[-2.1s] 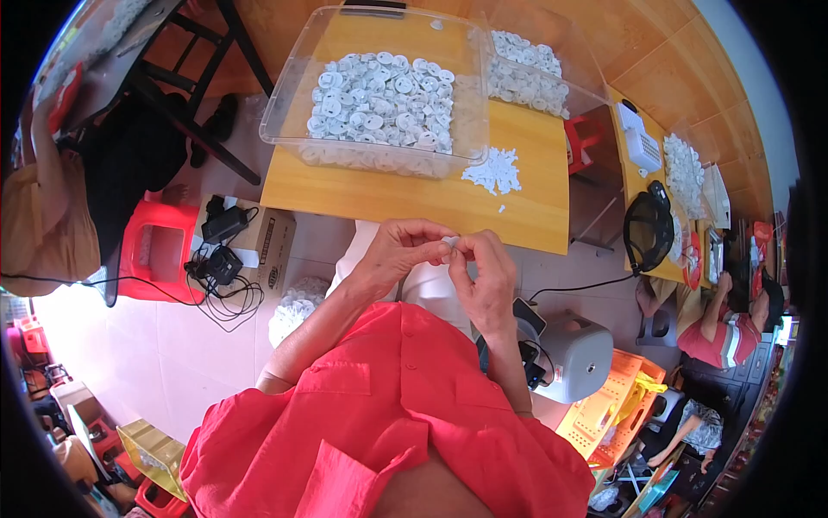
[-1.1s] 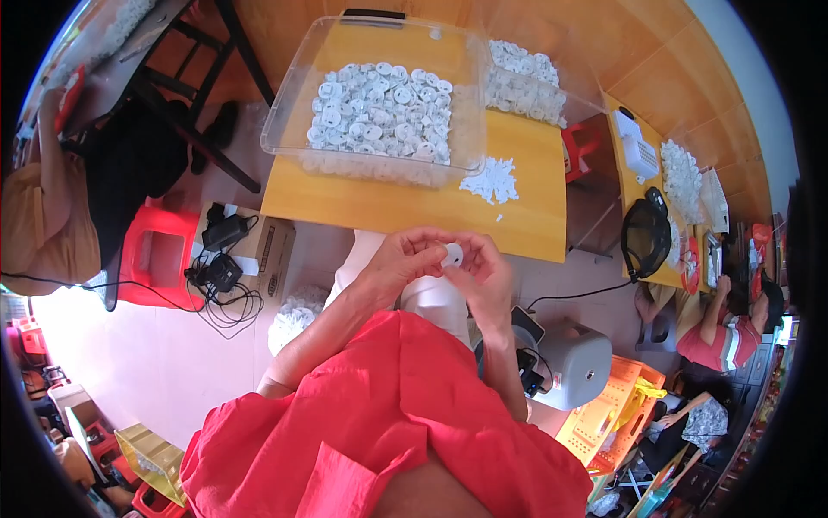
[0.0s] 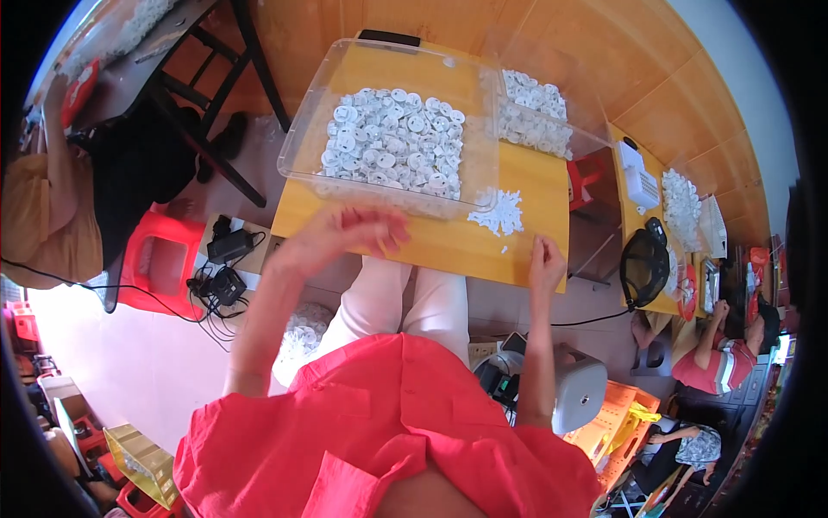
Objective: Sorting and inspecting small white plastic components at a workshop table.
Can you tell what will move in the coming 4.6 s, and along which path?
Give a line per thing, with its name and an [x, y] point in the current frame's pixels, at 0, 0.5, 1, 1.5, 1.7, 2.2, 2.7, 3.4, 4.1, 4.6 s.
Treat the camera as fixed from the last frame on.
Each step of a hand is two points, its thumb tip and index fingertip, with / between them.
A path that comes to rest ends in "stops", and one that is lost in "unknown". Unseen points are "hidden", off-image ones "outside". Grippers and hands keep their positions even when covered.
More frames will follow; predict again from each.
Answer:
round white plastic component: hidden hidden [422, 142] [415, 176] [413, 221] [426, 256] [432, 268] [443, 278] [445, 281] [450, 280]
tiny white plastic insert: [505, 249] [505, 249] [505, 249] [496, 256] [492, 259] [483, 268] [475, 268] [452, 278] hidden hidden
left hand: [390, 229]/[407, 222] [407, 154]/[425, 154] [412, 146]/[420, 138] [400, 166]/[415, 155] [388, 214]/[415, 209] [411, 248]/[430, 245] [416, 260]/[434, 255] [433, 276]/[444, 265] [438, 285]/[445, 271] [443, 284]/[451, 270]
right hand: [539, 239]/[538, 239] [532, 255]/[532, 252] [514, 261]/[518, 252] [487, 283]/[501, 260] [493, 285]/[498, 271] [488, 270]/[486, 267] [475, 273]/[475, 266] [457, 282]/[465, 271] [458, 285]/[462, 279] [464, 289]/[471, 282]

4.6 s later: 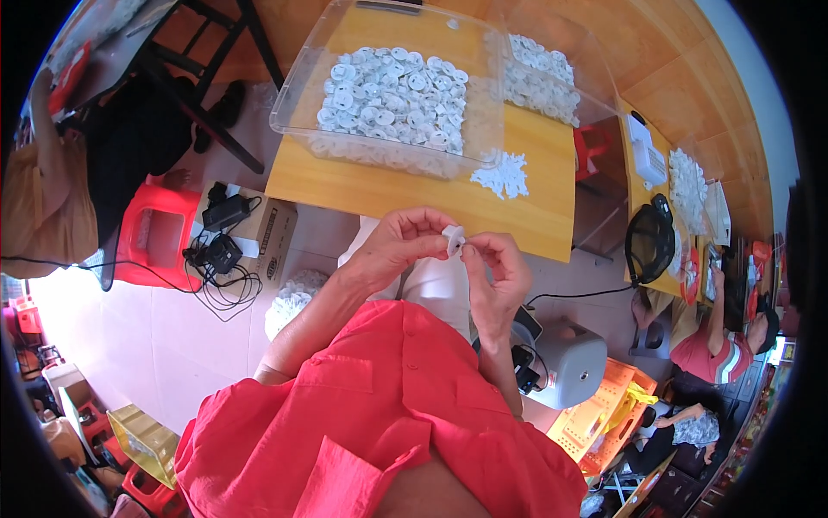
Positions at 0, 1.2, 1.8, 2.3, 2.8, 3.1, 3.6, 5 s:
left hand: [445, 243]/[454, 229] [443, 238]/[453, 224] [421, 236]/[434, 232] [393, 89]/[398, 89] [427, 75]/[434, 71] [411, 90]/[420, 85] [407, 101]/[410, 98] [396, 233]/[409, 227]
right hand: [467, 249]/[474, 242] [449, 254]/[461, 225] [578, 108]/[592, 101] [533, 211]/[533, 208] [528, 216]/[526, 214] [527, 214]/[526, 212] [532, 212]/[532, 208] [509, 234]/[521, 219]

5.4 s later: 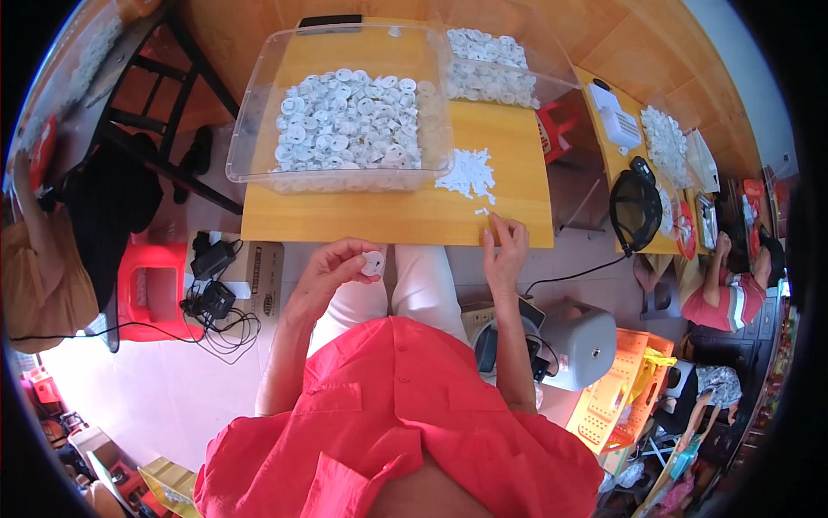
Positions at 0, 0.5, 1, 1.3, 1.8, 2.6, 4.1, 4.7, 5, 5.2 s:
round white plastic component: [373, 264] [389, 254] [399, 259] [403, 260] [411, 262] [412, 264] [418, 270] stops
tiny white plastic insert: [486, 211] [479, 228] [473, 237] [469, 243] [416, 266] hidden hidden hidden hidden hidden
left hand: [364, 258]/[376, 249] [377, 245]/[391, 238] [385, 247]/[402, 244] [389, 249]/[405, 245] [399, 256]/[412, 247] [406, 260]/[414, 253] [410, 264]/[419, 258] stops
right hand: [488, 233]/[496, 216] [474, 253]/[484, 231] [478, 250]/[480, 245] [473, 247]/[476, 244] [427, 267]/[425, 261] [425, 267]/[427, 260] [430, 273]/[437, 266] [427, 273]/[435, 269] [429, 273]/[437, 269] [434, 274]/[442, 271]

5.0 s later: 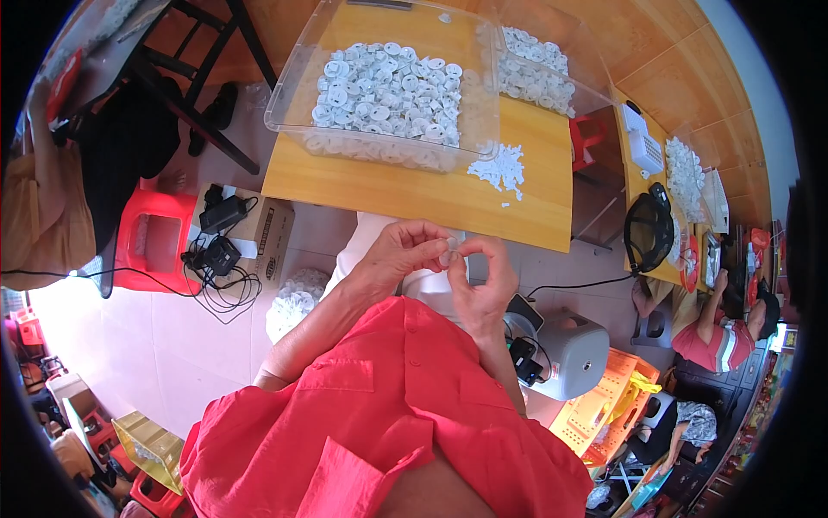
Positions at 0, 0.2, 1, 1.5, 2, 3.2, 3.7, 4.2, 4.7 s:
round white plastic component: [448, 250] [449, 251] [449, 254] [451, 255] [448, 254] [452, 251] [454, 255] [453, 250] [472, 227]
right hand: [457, 254]/[468, 250] [462, 256]/[473, 253] [457, 257]/[467, 257] [462, 260]/[471, 256] [458, 257]/[468, 253] [460, 254]/[465, 254] [467, 259]/[473, 256] [462, 254]/[466, 248] [467, 236]/[477, 211]

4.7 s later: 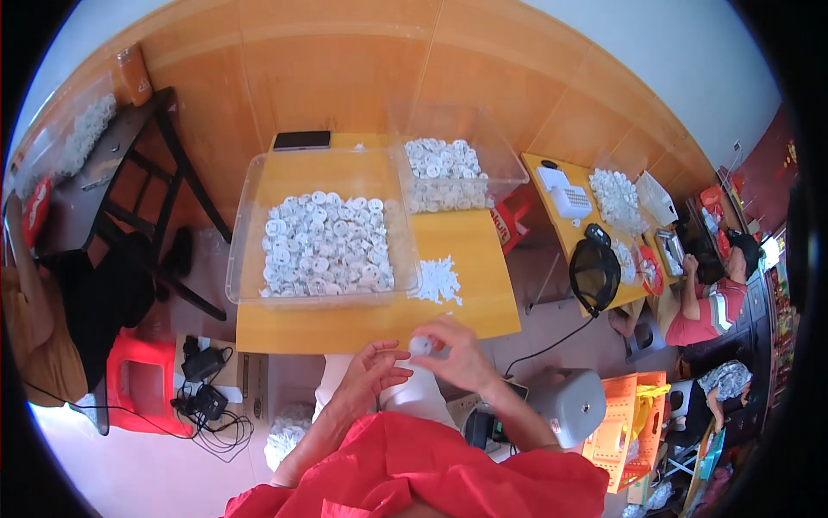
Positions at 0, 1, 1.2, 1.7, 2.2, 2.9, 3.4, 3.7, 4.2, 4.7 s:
round white plastic component: hidden hidden hidden hidden hidden hidden [376, 334] [393, 335] [393, 341] [396, 342]
tiny white plastic insert: [449, 313] [449, 313] [449, 313] [449, 313] [446, 313] [439, 321] [432, 329] [401, 339] hidden hidden
left hand: [390, 356]/[397, 347] [326, 253]/[328, 247] [320, 257]/[317, 246] [319, 271]/[317, 256] [320, 273]/[317, 257] [322, 259]/[313, 251] [380, 323]/[382, 321] [383, 330]/[393, 322] [387, 351]/[391, 328] [391, 356]/[390, 329]
right hand: [418, 355]/[421, 332] [477, 299]/[477, 293] [476, 300]/[476, 294] [478, 301]/[478, 297] [448, 336]/[452, 317] [442, 345]/[443, 341] [436, 332]/[440, 326] [405, 340]/[410, 334] stops

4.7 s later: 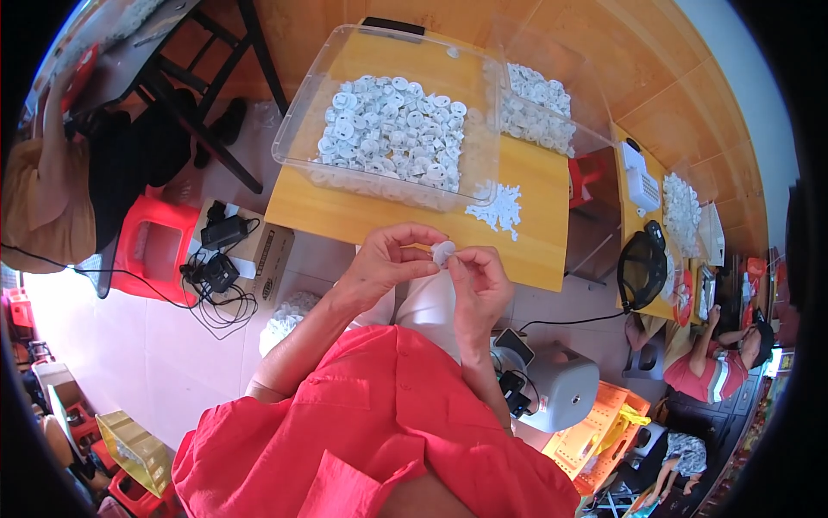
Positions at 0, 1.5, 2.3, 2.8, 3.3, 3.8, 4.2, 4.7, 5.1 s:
round white plastic component: [444, 254] [445, 257] [446, 260] [448, 264] [449, 268] [451, 271] [451, 270] [445, 272] [452, 273]
right hand: [451, 260]/[458, 257] [456, 263]/[460, 261] [456, 266]/[460, 264] [457, 270]/[461, 269] [459, 276]/[463, 274] [459, 280]/[464, 277] [458, 281]/[466, 278] [457, 279]/[461, 276] [444, 289]/[464, 262]

